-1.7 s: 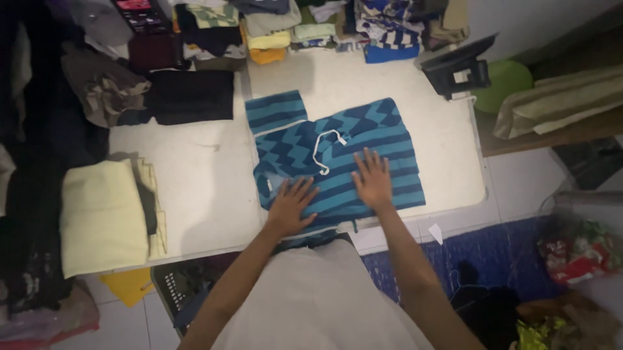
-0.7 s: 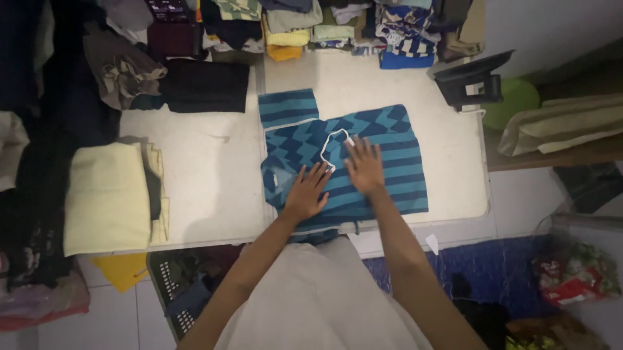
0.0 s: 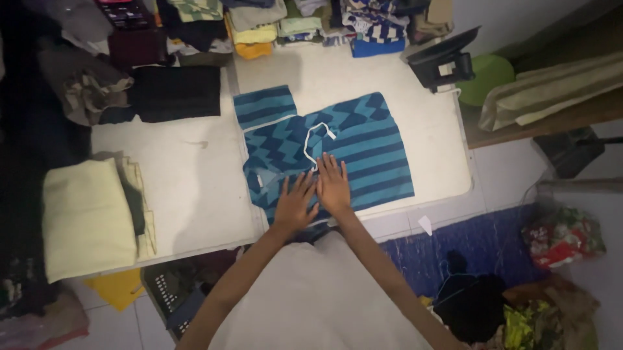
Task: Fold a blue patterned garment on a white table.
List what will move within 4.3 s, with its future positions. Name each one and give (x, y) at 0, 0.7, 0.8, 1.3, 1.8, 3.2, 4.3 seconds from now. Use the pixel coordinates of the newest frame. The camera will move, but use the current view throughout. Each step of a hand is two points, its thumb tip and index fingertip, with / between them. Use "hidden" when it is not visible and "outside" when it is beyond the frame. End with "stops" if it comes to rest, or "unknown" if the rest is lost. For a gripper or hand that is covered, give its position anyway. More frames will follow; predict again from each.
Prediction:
blue patterned garment: (323, 157) (323, 157) (323, 157) (323, 157) (323, 157) (348, 168) (330, 155)
left hand: (317, 204)/(315, 177) (314, 207)/(312, 181) (310, 206)/(307, 180) (293, 183)/(281, 155) (262, 216)/(246, 201) (301, 248)/(304, 242) (255, 161)/(269, 155)
right hand: (318, 176)/(320, 156) (383, 168)/(390, 148) (384, 167)/(391, 148) (382, 164)/(390, 145) (384, 163)/(391, 144) (429, 208)/(424, 194) (400, 150)/(405, 152)

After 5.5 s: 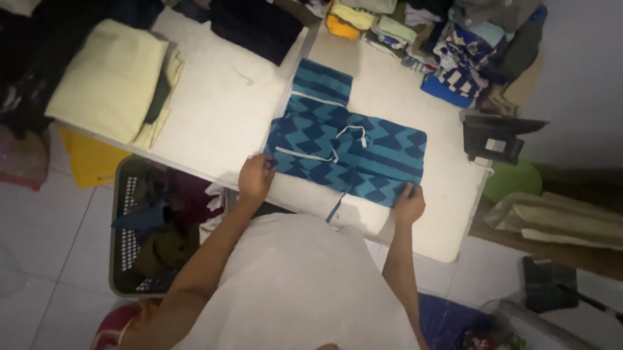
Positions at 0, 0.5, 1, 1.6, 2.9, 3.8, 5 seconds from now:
left hand: (274, 170)/(270, 159) (294, 167)/(294, 152) (316, 171)/(322, 147) (326, 177)/(328, 146) (318, 169)/(320, 140) stops
right hand: (409, 182)/(411, 186) (412, 184)/(413, 187) (410, 185)/(413, 187) (347, 168)/(361, 150) (358, 191)/(356, 195) (319, 179)/(325, 156) (381, 176)/(396, 161)

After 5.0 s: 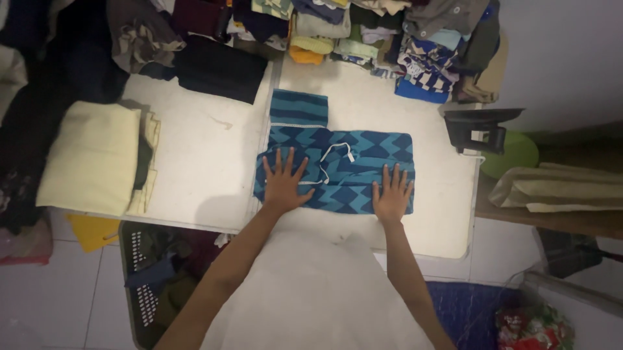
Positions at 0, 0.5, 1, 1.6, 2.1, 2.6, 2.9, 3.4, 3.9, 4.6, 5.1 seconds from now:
blue patterned garment: (334, 167) (334, 167) (334, 167) (334, 167) (334, 167) (334, 167) (334, 167) (334, 167) (335, 154) stops
left hand: (312, 191)/(307, 157) (312, 191)/(305, 158) (312, 191)/(305, 158) (311, 191)/(305, 159) (312, 191)/(305, 158) (312, 191)/(305, 157) (309, 185)/(304, 159) (286, 114)/(278, 102) (286, 96)/(275, 80) (285, 93)/(281, 93) (289, 116)/(287, 112)
right hand: (375, 182)/(387, 164) (373, 183)/(385, 165) (373, 183)/(385, 165) (373, 183)/(385, 165) (374, 184)/(385, 166) (374, 182)/(385, 165) (374, 182)/(386, 166) (387, 145)/(391, 131) (385, 130)/(384, 113) (381, 130)/(382, 121) (387, 138)/(391, 130)

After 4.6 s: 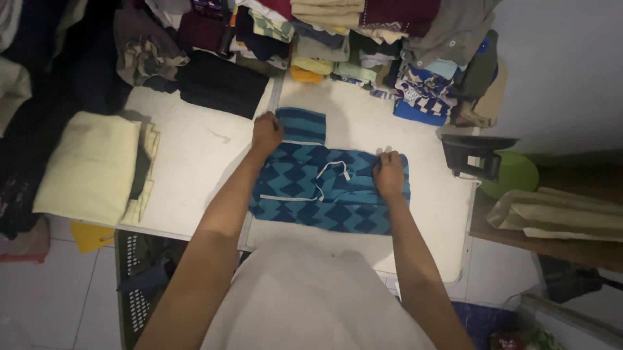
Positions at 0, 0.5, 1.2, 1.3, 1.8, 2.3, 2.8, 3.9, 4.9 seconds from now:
blue patterned garment: (329, 183) (329, 188) (331, 203) stops
left hand: (280, 122)/(276, 122) (282, 149)/(281, 145) (287, 203)/(273, 204) (287, 195)/(278, 195) (287, 192)/(286, 174) (315, 200)/(318, 176) (307, 202)/(307, 175) (285, 204)/(283, 178) (272, 232)/(280, 209)
right hand: (377, 164)/(379, 155) (383, 173)/(387, 165) (383, 212)/(386, 198) (386, 212)/(389, 199) (383, 208)/(393, 196) (315, 194)/(325, 172) (324, 194)/(331, 174) (366, 193)/(376, 176) (367, 193)/(377, 176)

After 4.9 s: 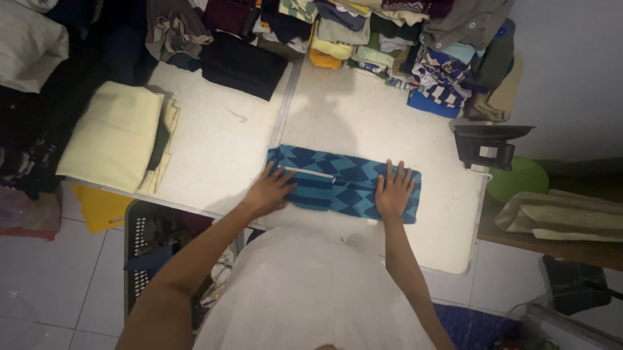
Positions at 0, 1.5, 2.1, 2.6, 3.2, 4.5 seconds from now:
left hand: (287, 206)/(295, 185) (306, 162)/(305, 158) (320, 190)/(323, 167) (322, 200)/(332, 175) (292, 159)/(291, 145) (302, 170)/(306, 172)
right hand: (380, 175)/(390, 159) (380, 176)/(390, 160) (380, 175)/(390, 159) (380, 175)/(390, 159) (299, 199)/(309, 167) (312, 194)/(309, 163)

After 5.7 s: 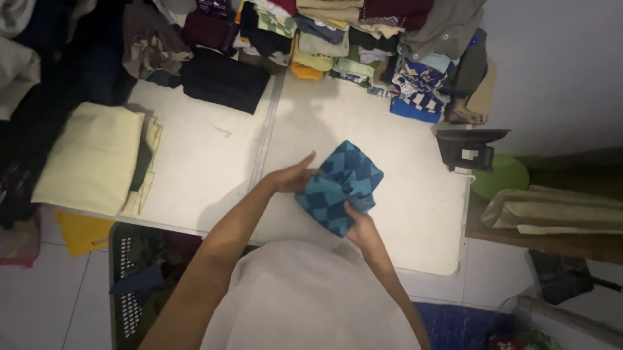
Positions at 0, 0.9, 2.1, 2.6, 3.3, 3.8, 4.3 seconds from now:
blue patterned garment: (340, 188) (341, 183) (339, 175) stops
left hand: (315, 151)/(333, 172) (326, 184)/(318, 186) (314, 177)/(309, 186) (329, 180)/(334, 164) (331, 195)/(332, 162) (311, 200)/(329, 173) (323, 200)/(331, 180)
right hand: (344, 203)/(338, 194) (361, 170)/(352, 168) (355, 192)/(365, 178) (332, 182)/(339, 163) (336, 161)/(338, 144) (334, 167)/(339, 147) (330, 215)/(335, 184)

